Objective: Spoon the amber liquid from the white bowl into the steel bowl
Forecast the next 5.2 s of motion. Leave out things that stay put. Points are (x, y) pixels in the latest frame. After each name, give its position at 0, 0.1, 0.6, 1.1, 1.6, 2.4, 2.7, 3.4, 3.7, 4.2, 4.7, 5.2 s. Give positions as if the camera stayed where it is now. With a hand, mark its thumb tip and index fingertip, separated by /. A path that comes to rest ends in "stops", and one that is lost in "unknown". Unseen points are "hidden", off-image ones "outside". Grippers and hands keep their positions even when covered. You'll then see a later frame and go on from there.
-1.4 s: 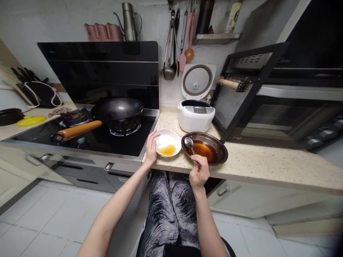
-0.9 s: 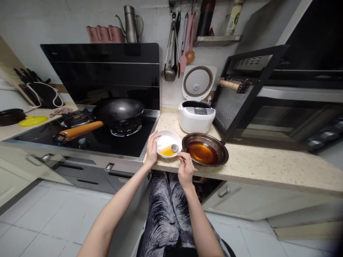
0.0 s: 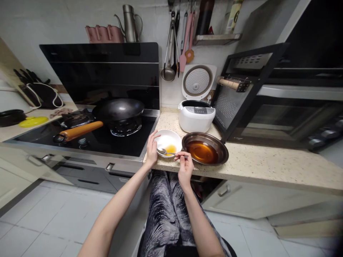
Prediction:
metal spoon: (169, 153) (169, 152) (181, 149) (196, 149) (194, 149) (194, 148) (179, 151) (175, 155) (171, 156) (172, 153) (177, 151) (178, 150)
right hand: (182, 155)/(179, 155) (183, 155)/(180, 155) (196, 157)/(192, 157) (204, 160)/(201, 157) (195, 162)/(188, 157) (199, 163)/(195, 159) (188, 161)/(183, 160) (186, 159)/(182, 160) (184, 158)/(180, 159) (185, 158)/(182, 159) (191, 157)/(187, 157) (191, 156)/(188, 156)

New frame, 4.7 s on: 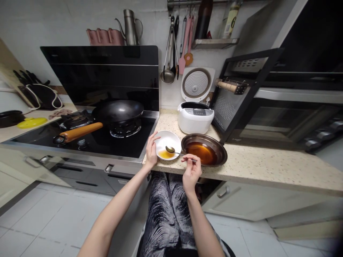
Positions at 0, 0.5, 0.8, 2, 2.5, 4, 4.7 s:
metal spoon: (176, 152) (177, 151) (180, 150) (195, 150) (197, 151) (175, 155) (172, 155)
right hand: (191, 158)/(186, 158) (191, 157)/(187, 157) (195, 156)/(191, 156) (196, 162)/(190, 156) (198, 162)/(192, 156) (185, 161)/(180, 161) (186, 160)/(183, 160)

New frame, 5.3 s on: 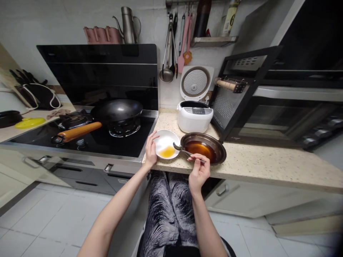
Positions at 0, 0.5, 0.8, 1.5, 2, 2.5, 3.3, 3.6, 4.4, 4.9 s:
metal spoon: (183, 150) (195, 149) (196, 150) (194, 150) (179, 151) (175, 154) (170, 154) (174, 153) (194, 149) (191, 150)
right hand: (199, 158)/(195, 158) (203, 158)/(202, 157) (198, 159)/(194, 157) (197, 161)/(195, 158) (187, 165)/(182, 163) (185, 162)/(179, 161) (185, 160)/(180, 161) (189, 160)/(184, 160) (207, 159)/(202, 158) (196, 162)/(191, 159)

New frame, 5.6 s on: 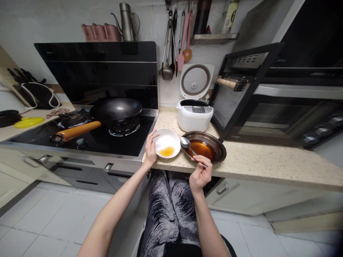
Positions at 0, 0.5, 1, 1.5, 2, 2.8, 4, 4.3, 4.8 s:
metal spoon: (190, 148) (177, 152) (173, 155) (168, 154) (176, 150) (194, 148) (194, 148) (178, 151) (175, 153)
right hand: (201, 163)/(196, 160) (184, 160)/(179, 159) (187, 158)/(181, 159) (183, 158)/(177, 159) (192, 157)/(187, 157) (206, 159)/(201, 156) (202, 162)/(198, 159) (186, 162)/(180, 161) (185, 158)/(179, 158)

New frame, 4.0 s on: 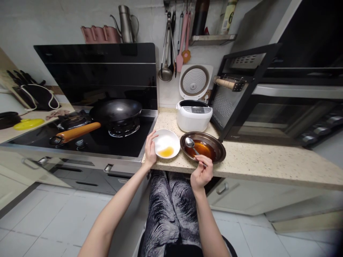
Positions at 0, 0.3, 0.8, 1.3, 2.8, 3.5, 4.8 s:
metal spoon: (193, 148) (177, 151) (175, 153) (169, 155) (194, 149) (192, 149) (174, 154)
right hand: (202, 162)/(197, 159) (186, 162)/(180, 161) (184, 158)/(179, 159) (184, 158)/(179, 158) (205, 160)/(200, 158) (193, 162)/(186, 159) (187, 157)/(182, 157)

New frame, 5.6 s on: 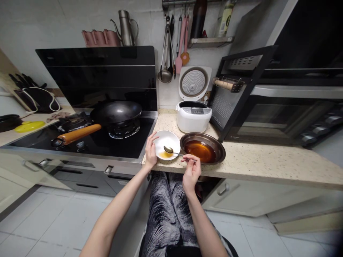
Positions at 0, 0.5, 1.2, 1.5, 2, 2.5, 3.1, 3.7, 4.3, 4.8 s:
metal spoon: (175, 153) (179, 152) (181, 151) (188, 149) (195, 151) (196, 149) (177, 153) (170, 156) (175, 152) (190, 149)
right hand: (192, 159)/(186, 158) (195, 159)/(189, 158) (197, 159)/(192, 159) (205, 158)/(200, 157) (197, 161)/(190, 157) (204, 161)/(200, 158) (183, 161)/(177, 158) (184, 158)/(179, 159) (193, 159)/(188, 158) (209, 159)/(204, 157)

